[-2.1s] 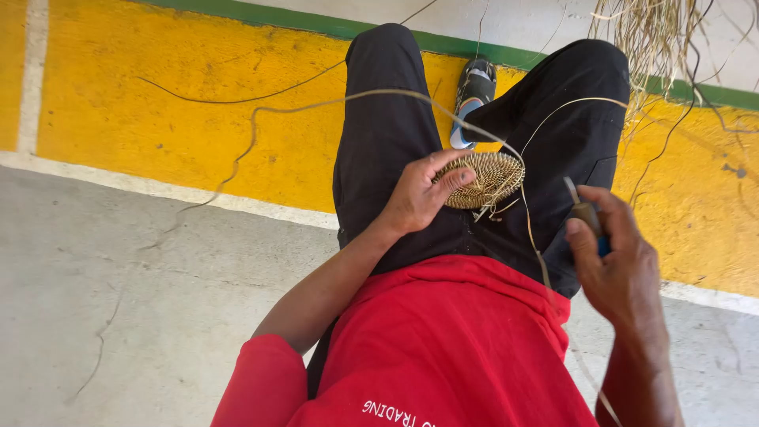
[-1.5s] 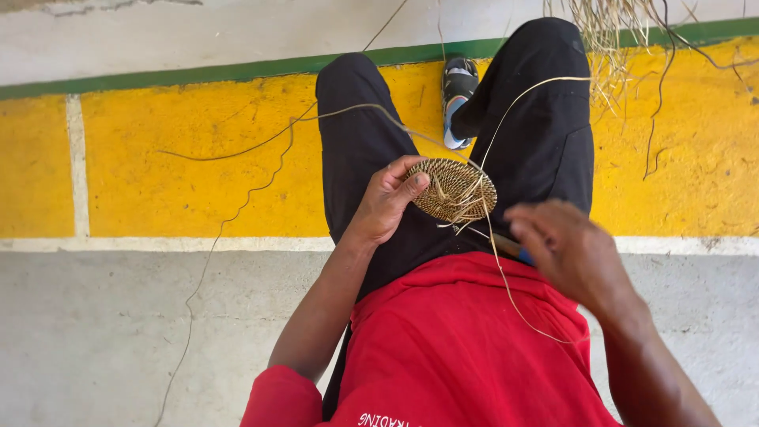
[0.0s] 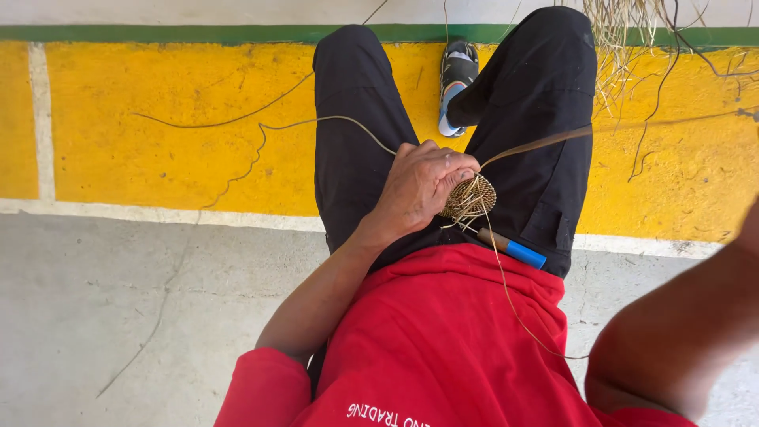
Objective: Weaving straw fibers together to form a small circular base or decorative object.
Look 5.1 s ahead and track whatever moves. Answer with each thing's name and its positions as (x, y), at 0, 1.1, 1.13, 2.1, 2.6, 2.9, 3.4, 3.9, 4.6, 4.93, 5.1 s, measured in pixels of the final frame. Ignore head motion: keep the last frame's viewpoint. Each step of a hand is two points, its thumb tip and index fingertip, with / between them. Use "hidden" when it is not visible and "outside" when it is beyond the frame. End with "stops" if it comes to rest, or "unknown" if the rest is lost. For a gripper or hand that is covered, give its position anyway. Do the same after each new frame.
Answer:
round woven straw base: (468, 198) hidden hidden (436, 182) (451, 209) (462, 210) (443, 224) stops
small knife: hidden outside outside (474, 14) (523, 103) (599, 79) (597, 94) (549, 114) (555, 129) (587, 128) (583, 130)
long pale straw strand: (563, 136) (462, 37) (459, 38) (532, 75) (493, 134) (518, 132) (550, 105) (525, 116) (521, 127) (526, 119) (519, 121)
left hand: (467, 172)/(473, 170) (455, 161)/(447, 162) (454, 162)/(446, 163) (454, 143)/(449, 144) (465, 168)/(460, 171) (458, 181)/(447, 184) (530, 130)/(522, 146) (504, 121)/(507, 140) (497, 135)/(495, 154) (499, 134)/(498, 153) (502, 139)/(500, 156)

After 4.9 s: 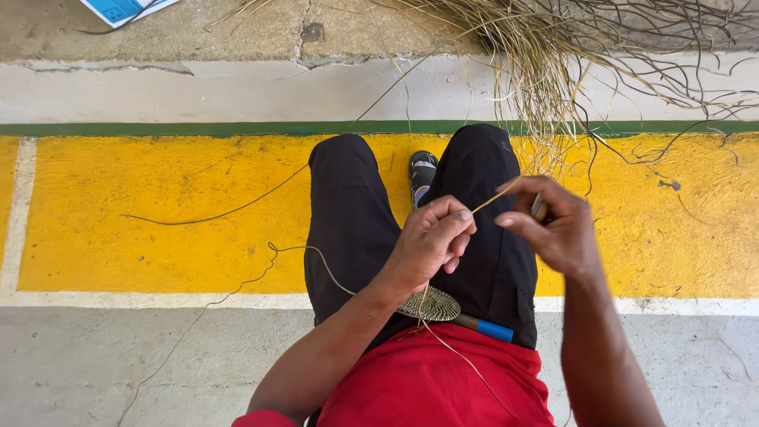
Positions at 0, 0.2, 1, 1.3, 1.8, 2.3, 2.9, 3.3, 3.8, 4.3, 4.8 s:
small knife: (538, 208) (535, 210) (539, 174) (497, 190) (491, 188) (468, 206) (462, 218) (467, 212) (472, 205) (476, 217) (387, 60)
long pale straw strand: (489, 202) (483, 203) (477, 201) (455, 185) (477, 203) (462, 204) (455, 223) (452, 226) (454, 221) (444, 220) (394, 277)
left hand: (467, 215)/(468, 230) (471, 219)/(471, 233) (434, 230)/(425, 225) (443, 168)/(406, 118) (474, 220)/(457, 229) (460, 225)/(446, 235) (452, 232)/(437, 243) (445, 256)/(424, 273) (446, 243)/(431, 262) (432, 239)/(419, 253) (386, 235)/(383, 248)
right hand: (503, 212)/(508, 195) (508, 194)/(506, 196) (544, 169)/(530, 169) (501, 194)/(485, 191) (494, 199)/(487, 186) (476, 212)/(471, 207) (472, 220)/(465, 216) (597, 144)/(587, 155) (476, 216)/(466, 194) (477, 203)/(471, 200) (393, 71)/(386, 59)

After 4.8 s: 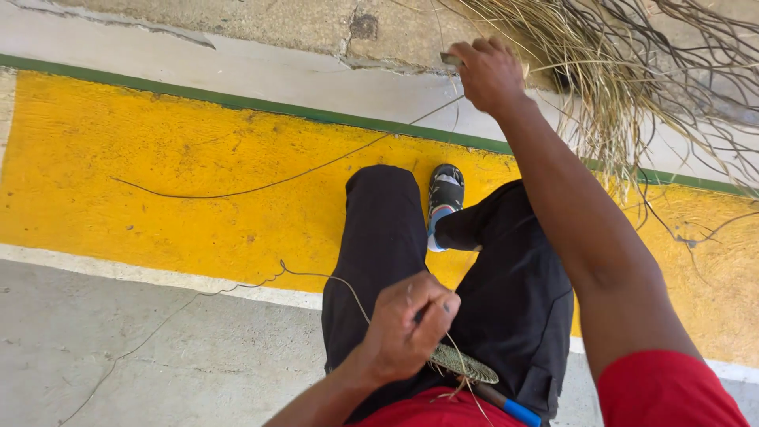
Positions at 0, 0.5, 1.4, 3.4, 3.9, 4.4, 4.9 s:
round woven straw base: (460, 363) (460, 363) (492, 374) stops
long pale straw strand: (457, 353) (470, 364) (547, 255) (518, 235) (503, 277) (510, 287) (552, 313)
left hand: (453, 301)/(444, 310) (475, 307)/(479, 297) (491, 367)/(492, 357) (488, 365)/(488, 361) (491, 359)/(491, 354) stops
right hand: (460, 71)/(454, 54) (507, 222)/(496, 206) (490, 320)/(497, 329) (680, 208)/(659, 207) (503, 351)/(502, 336) (501, 332)/(514, 309) (607, 280)/(610, 274)

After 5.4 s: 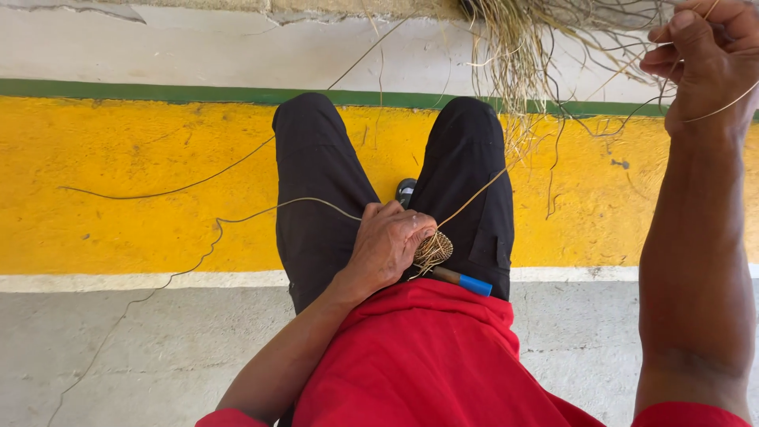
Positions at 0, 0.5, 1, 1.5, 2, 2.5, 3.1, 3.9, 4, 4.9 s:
round woven straw base: (431, 248) (422, 252) (432, 249) (431, 254) (423, 254) (423, 252) (424, 249) (414, 246) (415, 245) (423, 240)
long pale straw strand: (522, 158) (509, 164) (492, 172) (440, 203) (451, 181) (463, 156) (463, 167) (454, 212) (470, 200) (486, 184)
left hand: (431, 231)/(433, 230) (422, 231)/(426, 232) (430, 228)/(437, 225) (440, 232)/(435, 232) (433, 234)/(425, 234) (434, 232)/(426, 229) (438, 241)/(428, 222) (422, 202)/(404, 226) (422, 201)/(402, 223) (431, 238)/(414, 218)

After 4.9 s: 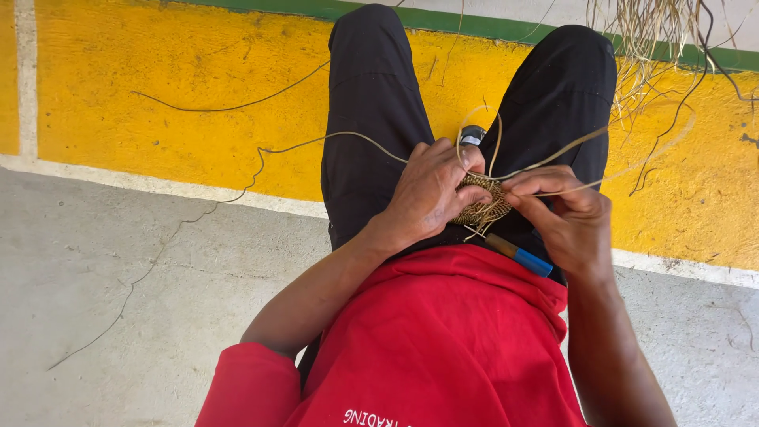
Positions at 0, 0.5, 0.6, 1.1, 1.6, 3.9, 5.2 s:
round woven straw base: (480, 200) (477, 203) (478, 203) (474, 204) (484, 224) (484, 212) (493, 214)
long pale straw strand: (575, 145) (573, 132) (580, 125) (577, 129) (580, 187) (545, 90) (558, 89)
left hand: (490, 199)/(476, 174) (488, 204)/(476, 177) (487, 204)/(477, 177) (483, 206)/(475, 179) (473, 209)/(478, 205) (480, 197)/(484, 196) (489, 201)/(493, 197)
right hand: (513, 198)/(519, 189) (500, 193)/(503, 190) (500, 192)/(503, 187) (494, 193)/(497, 188) (507, 219)/(499, 209) (646, 46)/(637, 72) (494, 161)/(480, 169)

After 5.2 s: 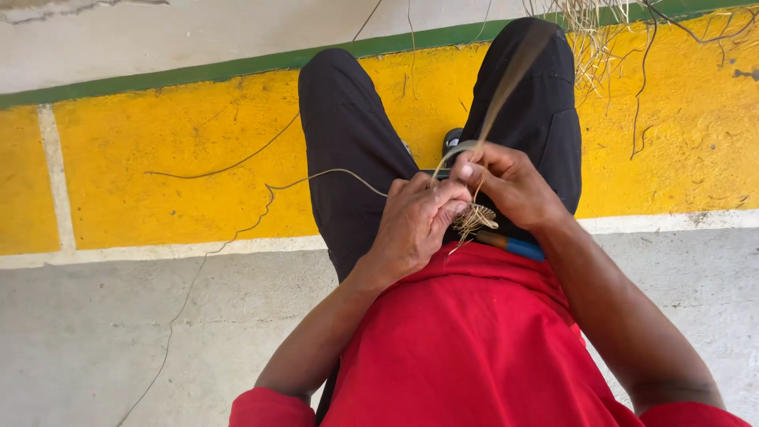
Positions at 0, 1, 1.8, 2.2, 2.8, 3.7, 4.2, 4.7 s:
long pale straw strand: (504, 89) (512, 206) (479, 145) (487, 127) (479, 146) (556, 126) (466, 80) (440, 146)
left hand: (465, 206)/(469, 201) (464, 203)/(471, 201) (464, 210)/(477, 204) (466, 205)/(478, 201) (469, 205)/(480, 201) (466, 181)/(469, 183) (464, 175)/(463, 171) (469, 179)/(471, 180)
right hand: (465, 167)/(455, 177) (494, 194)/(486, 182) (482, 101)/(506, 122) (470, 170)/(489, 182) (479, 77)/(502, 100) (716, 38)/(688, 37) (718, 85)/(611, 138) (486, 189)/(482, 187)

